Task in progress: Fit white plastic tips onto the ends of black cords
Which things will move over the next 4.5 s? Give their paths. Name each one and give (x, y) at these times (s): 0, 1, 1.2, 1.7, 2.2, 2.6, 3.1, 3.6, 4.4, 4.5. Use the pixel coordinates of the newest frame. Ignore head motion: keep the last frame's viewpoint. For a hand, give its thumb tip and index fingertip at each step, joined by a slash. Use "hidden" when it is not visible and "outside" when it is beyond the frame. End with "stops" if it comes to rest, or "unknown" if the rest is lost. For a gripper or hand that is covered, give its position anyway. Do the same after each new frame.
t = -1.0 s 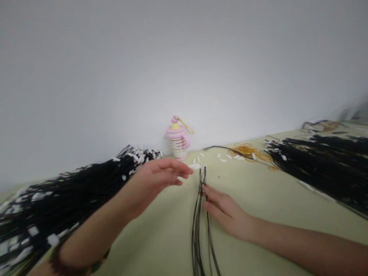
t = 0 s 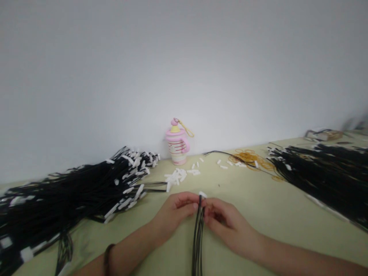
bundle of black cords with a white end piece: (198, 234) (181, 225) (188, 224) (195, 223) (193, 232) (198, 235) (201, 226) (198, 218) (197, 236) (198, 239)
small white plastic tip: (224, 167) (224, 167) (224, 167) (224, 167) (224, 165) (220, 189) (199, 186) (194, 187) (195, 198) (195, 197)
left hand: (199, 206)/(203, 203) (188, 193)/(185, 194) (190, 195)/(185, 194) (193, 200)/(192, 192) (191, 196)/(195, 197) (191, 197)/(192, 198) (194, 196)/(196, 198) (194, 197)/(199, 203) (196, 204)/(196, 210) (195, 201)/(194, 208)

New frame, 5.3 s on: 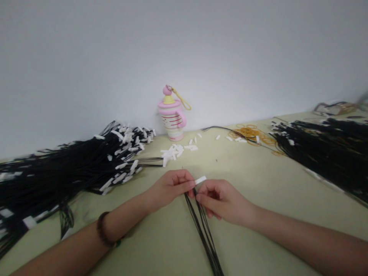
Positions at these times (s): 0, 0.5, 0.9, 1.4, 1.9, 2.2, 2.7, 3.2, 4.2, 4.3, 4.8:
small white plastic tip: (200, 180) (198, 177) (198, 178) (196, 174) (194, 172) (194, 173) (201, 183) (200, 178) (199, 180) (200, 180) (203, 184)
left hand: (196, 184)/(194, 190) (194, 181)/(193, 188) (194, 181)/(193, 187) (192, 177)/(190, 186) (190, 175)/(188, 183) (191, 175)/(189, 183) (195, 184)/(195, 192) (195, 180)/(194, 189) (195, 182)/(193, 192) (195, 183)/(194, 192) (199, 188)/(197, 196)
right hand: (197, 198)/(202, 206) (198, 200)/(197, 203) (200, 202)/(203, 198) (217, 188)/(212, 186) (275, 127)/(274, 123) (245, 140)/(246, 144) (207, 192)/(210, 201) (205, 190)/(206, 193) (210, 187)/(213, 194) (211, 187)/(214, 194) (214, 190)/(213, 199)

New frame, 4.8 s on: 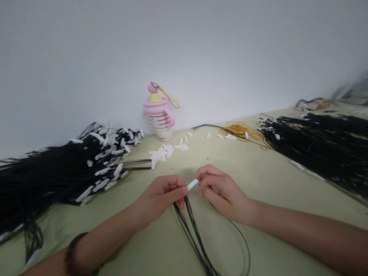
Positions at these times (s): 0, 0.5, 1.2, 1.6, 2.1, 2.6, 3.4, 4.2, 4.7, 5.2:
bundle of black cords with a white end piece: (191, 235) (191, 234) (192, 234) (193, 233) (183, 248) (189, 231) (193, 231) (190, 225) stops
small white plastic tip: (193, 184) (192, 187) (194, 188) (193, 186) (198, 210) (191, 184) (193, 184) (188, 178) (184, 177) (190, 183)
left hand: (189, 189)/(187, 198) (189, 190)/(187, 198) (190, 190)/(188, 199) (189, 189)/(187, 198) (191, 211)/(185, 220) (189, 187)/(185, 197) (190, 188)/(188, 197) (183, 182)/(179, 192) (181, 180)/(177, 189) (187, 184)/(182, 196)
right hand: (204, 190)/(204, 199) (205, 188)/(202, 198) (205, 192)/(201, 200) (202, 190)/(198, 197) (204, 185)/(194, 186) (201, 215)/(193, 215) (194, 207)/(196, 218) (232, 141)/(228, 136) (230, 140)/(230, 143) (203, 189)/(209, 198)

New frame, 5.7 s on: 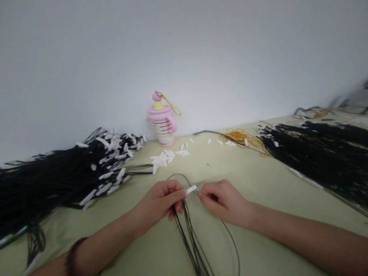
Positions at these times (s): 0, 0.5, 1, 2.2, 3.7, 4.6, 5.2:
bundle of black cords with a white end piece: (189, 232) (191, 237) (190, 234) (191, 231) (191, 229) (190, 222) (190, 221)
small white plastic tip: (191, 189) (195, 197) (194, 193) (193, 192) (191, 189) (182, 179) (183, 179)
left hand: (188, 191)/(184, 202) (193, 200)/(189, 209) (190, 194)/(187, 204) (190, 193)/(187, 202) (188, 190)/(186, 199) (178, 180)/(176, 188) (179, 181)/(176, 190)
right hand: (202, 196)/(210, 206) (205, 204)/(205, 211) (203, 203)/(202, 207) (196, 224)/(203, 230) (195, 227)/(201, 228) (231, 153)/(229, 151) (212, 162)/(209, 165)

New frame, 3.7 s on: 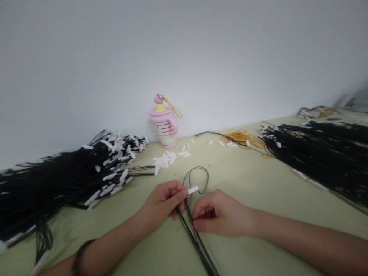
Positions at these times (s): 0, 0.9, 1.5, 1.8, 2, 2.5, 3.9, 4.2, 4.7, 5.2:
bundle of black cords with a white end piece: (193, 230) (191, 223) (192, 222) (192, 223) stops
small white plastic tip: (193, 190) (184, 180) (185, 180) (185, 182) (186, 182) stops
left hand: (190, 191)/(187, 200) (179, 181)/(178, 190) (181, 182)/(178, 191) (182, 183)/(179, 192) (182, 184)/(180, 193) (184, 186)/(181, 196) stops
right hand: (196, 228)/(202, 229) (233, 155)/(231, 152) (214, 164)/(211, 167) (202, 195)/(201, 203) (206, 196)/(209, 206) (206, 198)/(213, 207) (206, 199)/(206, 210) (206, 199)/(203, 210) (202, 193)/(199, 195) (206, 199)/(209, 206)

